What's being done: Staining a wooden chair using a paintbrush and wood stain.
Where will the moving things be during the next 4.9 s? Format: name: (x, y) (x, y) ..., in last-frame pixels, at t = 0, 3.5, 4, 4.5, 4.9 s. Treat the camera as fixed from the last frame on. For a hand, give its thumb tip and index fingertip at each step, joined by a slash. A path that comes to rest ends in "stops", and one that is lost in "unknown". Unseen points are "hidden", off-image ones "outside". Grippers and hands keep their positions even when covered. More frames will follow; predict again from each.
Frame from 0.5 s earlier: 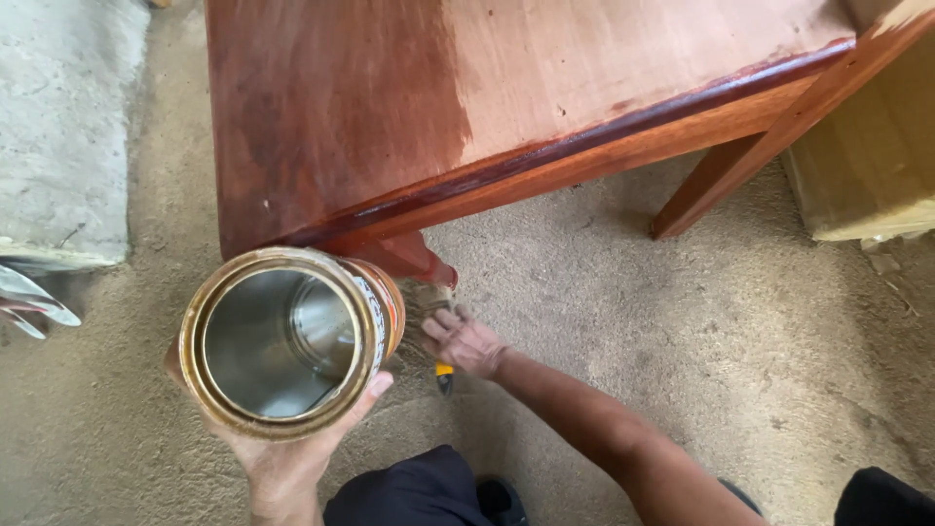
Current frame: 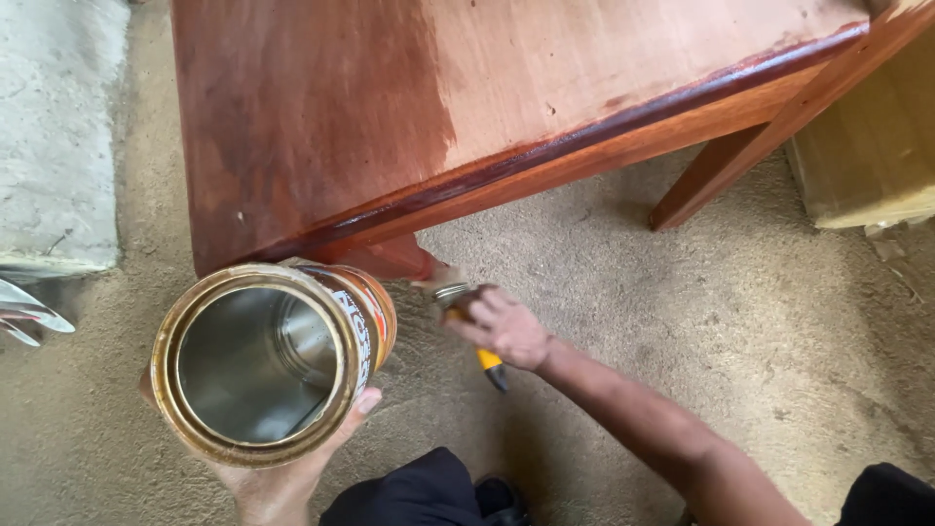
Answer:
open orange can of wood stain: (273, 358) hidden hidden hidden (112, 326)
paintbrush with yellow and black handle: (470, 329) (617, 241) (728, 213) (767, 250) (776, 4)
right hand: (471, 334)/(445, 316) (611, 236)/(615, 224) (729, 198)/(739, 159) (760, 214)/(759, 213) (670, 33)/outside

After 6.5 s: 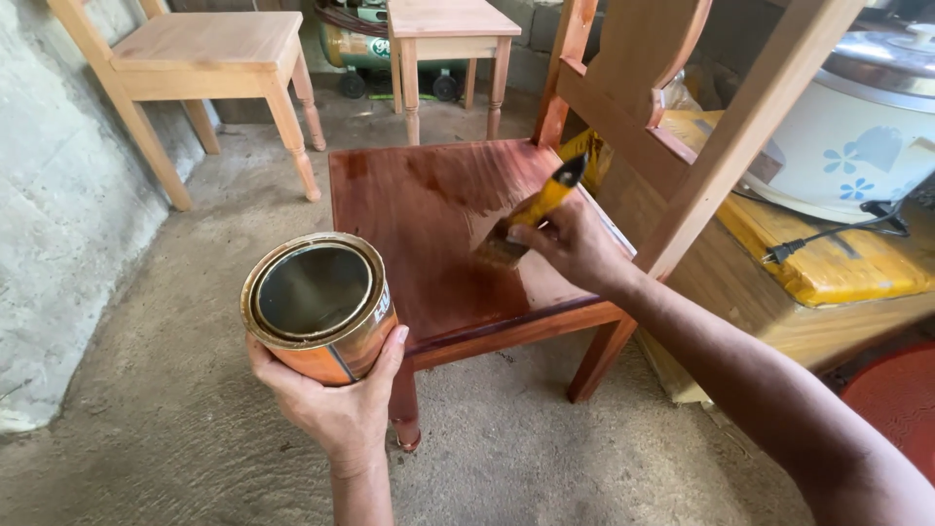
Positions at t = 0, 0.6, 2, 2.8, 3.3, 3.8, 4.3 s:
paintbrush with yellow and black handle: (530, 215) (512, 216) (566, 220) (555, 213) (607, 218) (616, 275) (585, 209)
right hand: (518, 242)/(514, 234) (503, 241)/(504, 236) (551, 239)/(556, 230) (543, 243)/(542, 236) (585, 238)/(599, 240) (597, 276)/(605, 272) (575, 217)/(586, 225)

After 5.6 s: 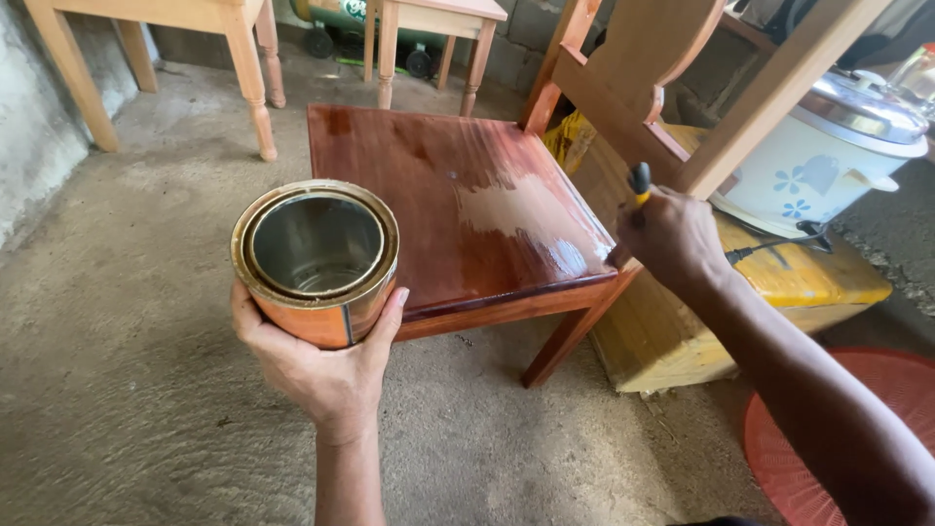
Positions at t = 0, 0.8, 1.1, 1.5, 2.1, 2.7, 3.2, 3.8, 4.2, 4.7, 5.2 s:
paintbrush with yellow and black handle: (633, 212) (659, 213) (606, 262) (650, 237) (616, 218) (627, 211) (604, 209) (577, 182) (577, 150) (574, 170) (582, 226)
right hand: (617, 219)/(624, 225) (687, 214)/(677, 193) (616, 261)/(617, 252) (638, 242)/(647, 241) (598, 237)/(610, 244) (601, 238)/(621, 251) (596, 211)/(605, 222) (576, 192)/(578, 189) (561, 163)/(572, 157) (563, 194)/(575, 194) (567, 230)/(572, 228)

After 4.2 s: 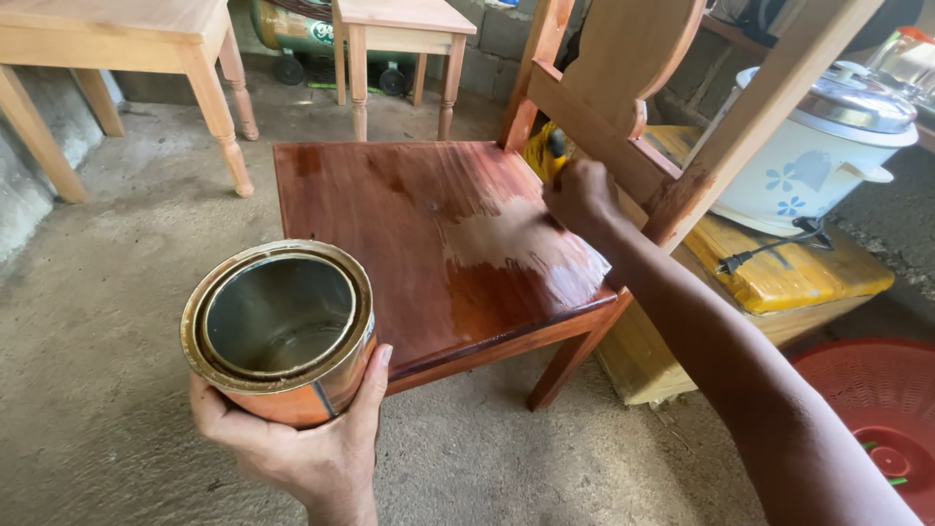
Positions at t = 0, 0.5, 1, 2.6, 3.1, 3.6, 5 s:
open orange can of wood stain: (279, 333) (282, 341) (296, 334) hidden hidden hidden (560, 493)
paintbrush with yellow and black handle: (557, 168) (556, 190) (571, 250) (717, 327) (642, 356) (781, 314) (573, 456)
right hand: (542, 182)/(552, 175) (547, 215)/(560, 214) (556, 256)/(561, 253) (695, 309)/(697, 304) (637, 328)/(636, 329) (766, 299)/(748, 297) (560, 467)/(557, 413)

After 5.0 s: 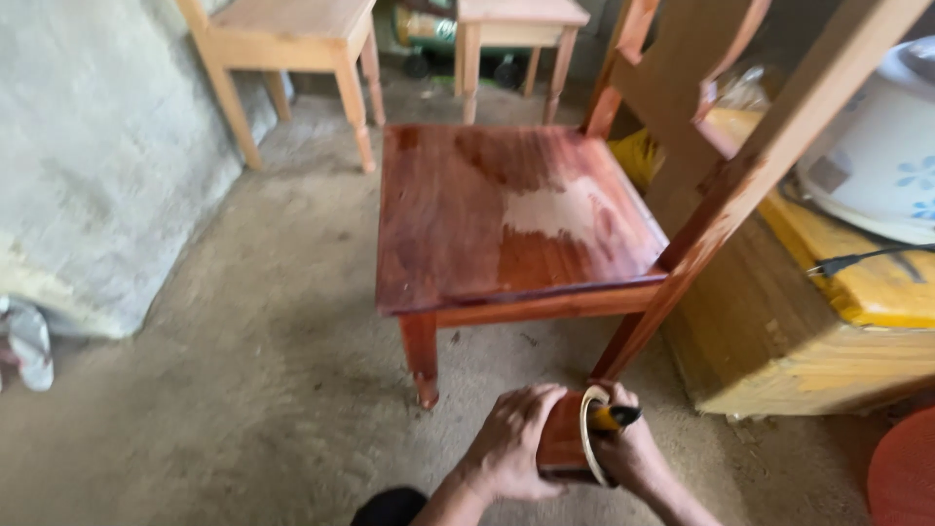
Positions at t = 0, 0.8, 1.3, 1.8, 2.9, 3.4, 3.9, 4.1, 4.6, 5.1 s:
open orange can of wood stain: (574, 435) (575, 441) (562, 427) (504, 239) (495, 222) (501, 225) (498, 216) (487, 210) stops
paintbrush with yellow and black handle: (603, 418) (626, 455) (675, 412) (925, 222) outside outside outside outside (910, 120) (914, 56)
left hand: (569, 479)/(560, 383) (567, 494)/(559, 390) (561, 472)/(536, 388) (540, 310)/(457, 252) (537, 258)/(458, 206) (543, 258)/(454, 217) (541, 253)/(453, 212) (533, 242)/(443, 209) (525, 243)/(435, 213) (523, 239)/(434, 209)
right hand: (590, 426)/(595, 377) (625, 451)/(598, 420) (660, 407)/(657, 402) outside/(896, 213) outside outside outside outside (881, 124)/(877, 100) (904, 8)/outside

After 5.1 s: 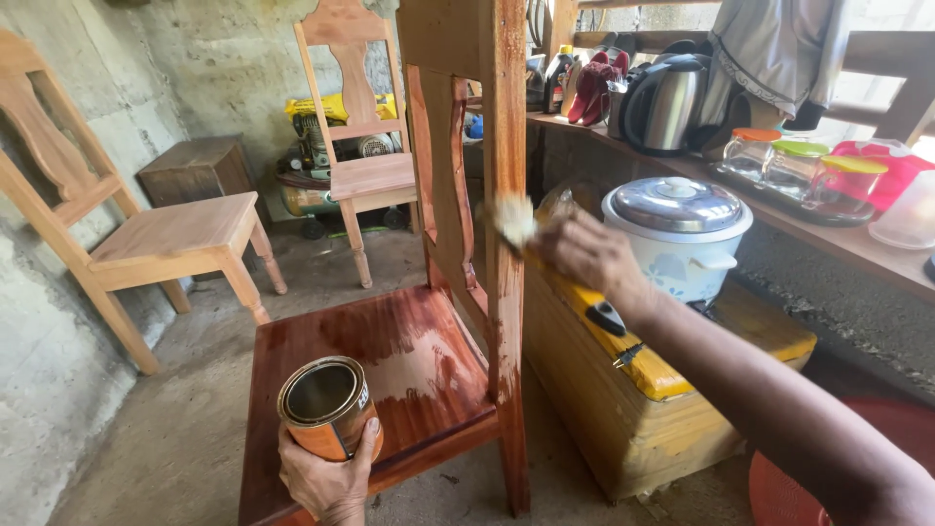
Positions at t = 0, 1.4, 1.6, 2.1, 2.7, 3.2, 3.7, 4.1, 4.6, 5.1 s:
paintbrush with yellow and black handle: (555, 266) (544, 354) (565, 303) (561, 318) (547, 386) (554, 379) (537, 422) (542, 434) (544, 407) (545, 387)
right hand: (540, 238)/(536, 224) (533, 361)/(520, 352) (542, 320)/(535, 301) (546, 330)/(531, 317) (538, 375)/(535, 359) (535, 372)/(538, 359) (537, 425)/(542, 410) (529, 428)/(534, 414) (532, 398)/(536, 386) (541, 393)/(542, 379)

